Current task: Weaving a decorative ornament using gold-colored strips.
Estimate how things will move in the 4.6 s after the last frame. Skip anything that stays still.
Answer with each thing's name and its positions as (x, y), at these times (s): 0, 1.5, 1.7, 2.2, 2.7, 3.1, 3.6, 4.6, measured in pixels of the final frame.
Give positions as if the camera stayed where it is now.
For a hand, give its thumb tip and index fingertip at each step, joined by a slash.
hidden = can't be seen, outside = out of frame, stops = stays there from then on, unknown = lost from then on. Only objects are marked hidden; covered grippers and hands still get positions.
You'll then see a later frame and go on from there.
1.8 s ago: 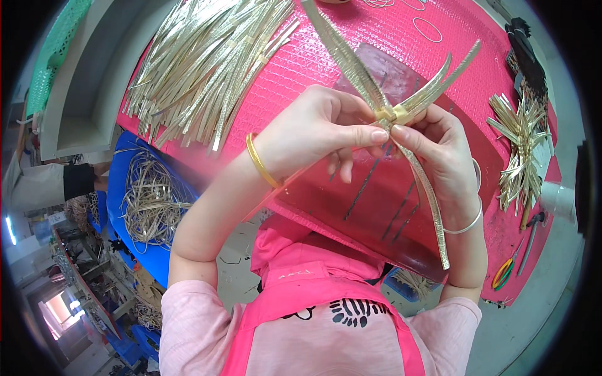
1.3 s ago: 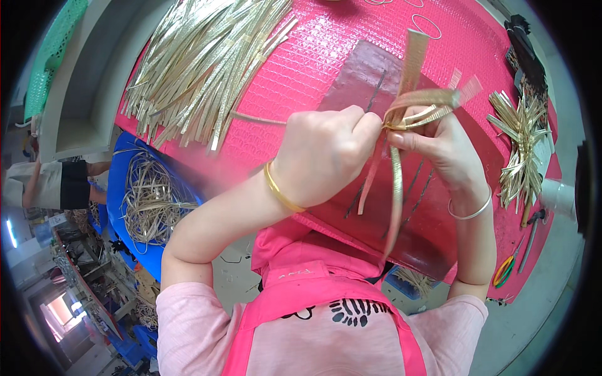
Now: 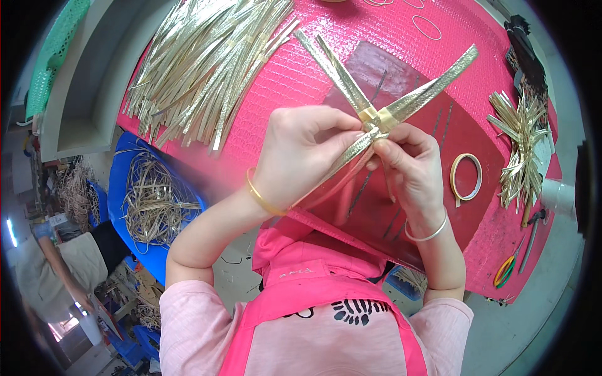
gold strip woven ornament: (375, 126) (390, 128) (390, 130) (380, 124) (379, 118) (381, 112) (398, 108) (385, 122)
left hand: (354, 138)/(353, 128) (379, 149)/(376, 150) (368, 135)/(367, 127) (367, 134)/(370, 131) (354, 138)/(356, 125) (365, 128)/(359, 117) (390, 117)/(383, 115) (367, 123)/(357, 120)
right hand: (380, 146)/(374, 137) (394, 147)/(387, 143) (394, 145)/(385, 132) (381, 142)/(380, 130) (384, 139)/(375, 136) (379, 134)/(388, 132) (403, 130)/(400, 122) (394, 131)/(386, 139)

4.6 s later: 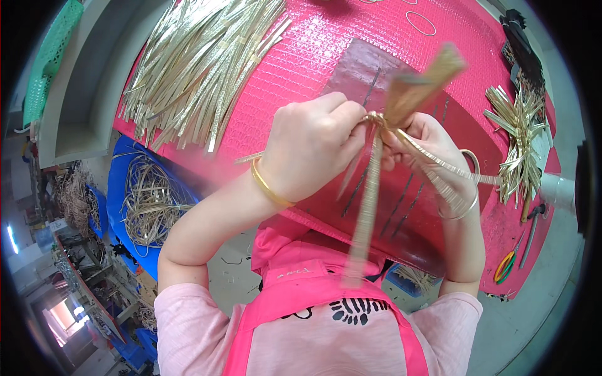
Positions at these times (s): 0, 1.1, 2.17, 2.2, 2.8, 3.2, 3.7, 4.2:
gold strip woven ornament: (379, 120) (373, 116) (371, 120) (370, 120) (378, 103) (379, 118) (398, 141) (406, 161)
roll of yellowish tape: (469, 167) (469, 167) (469, 167) (469, 167) (469, 167) (469, 167) (466, 164) (442, 170)
left hand: (361, 122)/(351, 120) (361, 127)/(360, 126) (370, 124)/(362, 133) (369, 127)/(359, 136) (374, 135)/(372, 138) (374, 142)/(381, 149) (388, 163)/(389, 167) (392, 188)/(398, 187)
right hand: (388, 130)/(381, 138) (379, 125)/(373, 123) (382, 129)/(374, 120) (382, 132)/(374, 122) (385, 130)/(382, 134) (392, 140)/(390, 145) (481, 171)/(478, 160) (431, 168)/(441, 160)

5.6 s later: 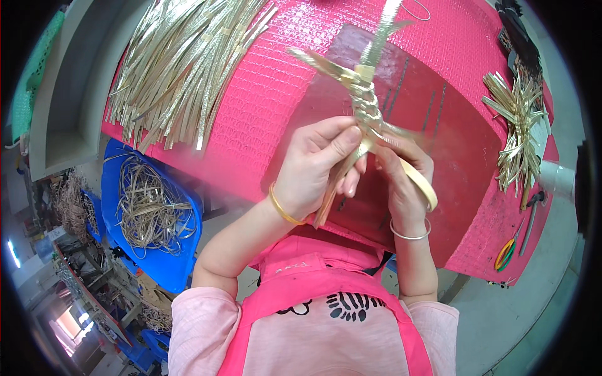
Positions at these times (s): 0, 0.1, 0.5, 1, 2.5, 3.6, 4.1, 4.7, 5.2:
gold strip woven ornament: (365, 102) (386, 122) (404, 136) (347, 119) (318, 98) (352, 125) (355, 126) (373, 144) (359, 121)
roll of yellowish tape: (417, 183) (429, 197) (425, 191) (415, 178) (431, 196) (391, 154) (390, 152) (394, 170) (407, 177)
left hand: (348, 126)/(366, 122) (370, 147)/(386, 118) (359, 145)/(372, 134) (346, 152)/(350, 140) (330, 176)/(330, 173) (327, 148)/(341, 142) (325, 151)/(338, 144) (338, 158)/(329, 112) (344, 156)/(360, 147)
right hand: (376, 150)/(377, 139) (376, 158)/(374, 139) (386, 162)/(386, 138) (356, 149)/(368, 146) (376, 175)/(385, 173) (339, 144)/(349, 163) (338, 145)/(346, 162) (360, 152)/(355, 143) (371, 158)/(372, 151)

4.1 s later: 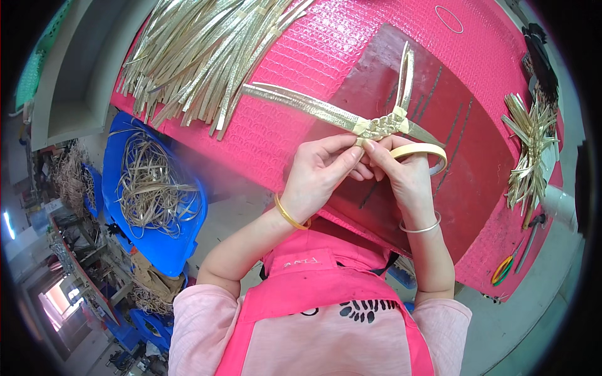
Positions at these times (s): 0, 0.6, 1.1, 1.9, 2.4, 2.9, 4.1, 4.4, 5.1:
gold strip woven ornament: (384, 126) (398, 147) (387, 121) (394, 125) (379, 98) (535, 152) hidden hidden hidden
roll of yellowish tape: (420, 157) (431, 177) (451, 192) (450, 195) (458, 166) stops
gold strip woven ornament: hidden hidden hidden hidden hidden hidden (330, 77) (379, 85) (380, 95)
left hand: (358, 148)/(370, 142) (374, 156)/(367, 109) (386, 155)/(400, 149) (384, 160)/(388, 141) (400, 144)/(404, 126) (336, 62)/(333, 52) (315, 64)/(313, 68) (281, 12)/(274, 11) (373, 90)/(374, 87)
right hand: (371, 143)/(375, 161) (394, 153)/(389, 144) (407, 161)/(409, 155) (388, 154)/(396, 156) (423, 188)/(421, 163) (555, 173)/(550, 167) (325, 63)/(321, 68) (364, 97)/(362, 90) (402, 100)/(392, 92)

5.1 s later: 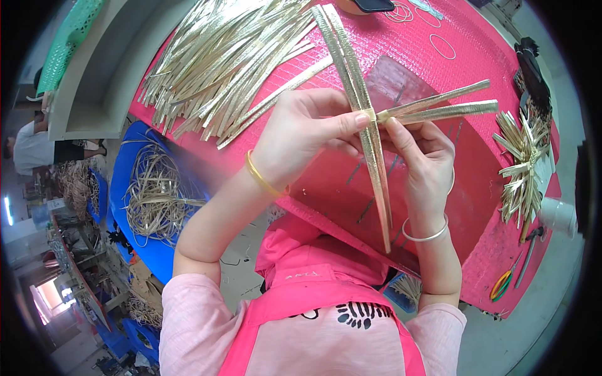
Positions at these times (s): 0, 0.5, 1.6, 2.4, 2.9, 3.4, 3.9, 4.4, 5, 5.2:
gold strip woven ornament: (374, 119) (382, 136) (390, 123) (380, 94) (381, 126) (375, 122) (379, 122) (386, 115) (397, 119) (403, 127)
left hand: (367, 115)/(369, 113) (373, 128)/(370, 126) (368, 127)/(382, 113) (375, 87)/(373, 106) (378, 142)/(374, 141) (372, 132)/(370, 126) (367, 144)/(369, 130) (381, 119)/(380, 129) (388, 127)/(387, 130) (392, 143)/(390, 142)
right hand: (393, 123)/(385, 118) (403, 141)/(393, 136) (399, 131)/(385, 120) (385, 118)/(390, 103) (392, 140)/(385, 134) (377, 133)/(379, 118) (388, 136)/(379, 127) (392, 130)/(399, 121) (405, 129)/(396, 118) (411, 120)/(405, 114)

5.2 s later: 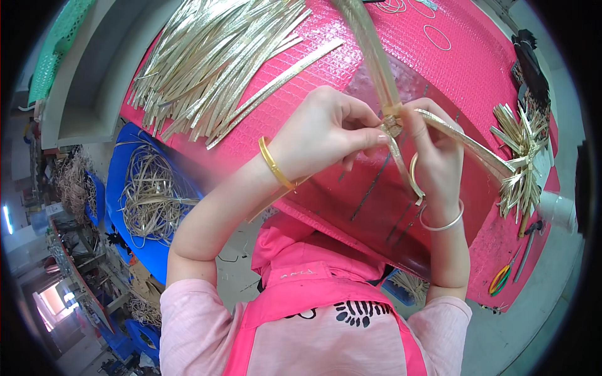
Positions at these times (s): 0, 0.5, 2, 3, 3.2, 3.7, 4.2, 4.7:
gold strip woven ornament: (392, 121) (384, 120) (378, 116) (390, 132) (384, 127) (372, 117) (380, 117) (377, 113)
left hand: (381, 138)/(379, 138) (367, 133)/(365, 126) (358, 117)/(353, 113) (380, 146)/(384, 134) (363, 145)/(366, 133) (364, 133)/(364, 131) (351, 138)/(360, 124) (362, 131)/(355, 125)
right hand: (401, 114)/(395, 107) (389, 133)/(382, 128) (389, 132)/(393, 120) (402, 115)/(384, 116) (394, 140)/(386, 137) (376, 130)/(374, 119) (389, 145)/(379, 141) (380, 139)/(383, 130)

